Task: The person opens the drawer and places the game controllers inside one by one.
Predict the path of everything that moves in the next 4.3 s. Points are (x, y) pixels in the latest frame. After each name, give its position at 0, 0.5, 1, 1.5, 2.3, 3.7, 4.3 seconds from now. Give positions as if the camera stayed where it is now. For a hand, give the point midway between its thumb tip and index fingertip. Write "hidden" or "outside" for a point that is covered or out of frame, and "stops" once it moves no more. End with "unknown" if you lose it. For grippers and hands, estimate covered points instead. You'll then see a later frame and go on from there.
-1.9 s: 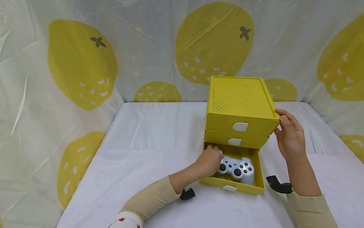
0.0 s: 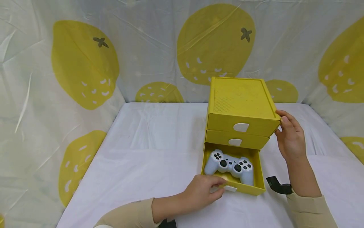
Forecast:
yellow drawer with white handle: (233, 173) (232, 173) (232, 173) (232, 173) (233, 172) (233, 165) (232, 162)
left hand: (230, 188) (230, 191) (230, 188) (229, 188) (230, 186) (231, 175) (231, 168)

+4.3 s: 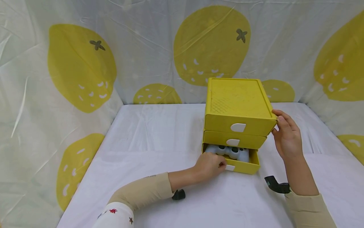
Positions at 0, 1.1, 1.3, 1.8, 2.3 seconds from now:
yellow drawer with white handle: (230, 161) (230, 156) (230, 156) stops
left hand: (229, 167) (229, 159) (229, 157) (229, 154) (228, 154)

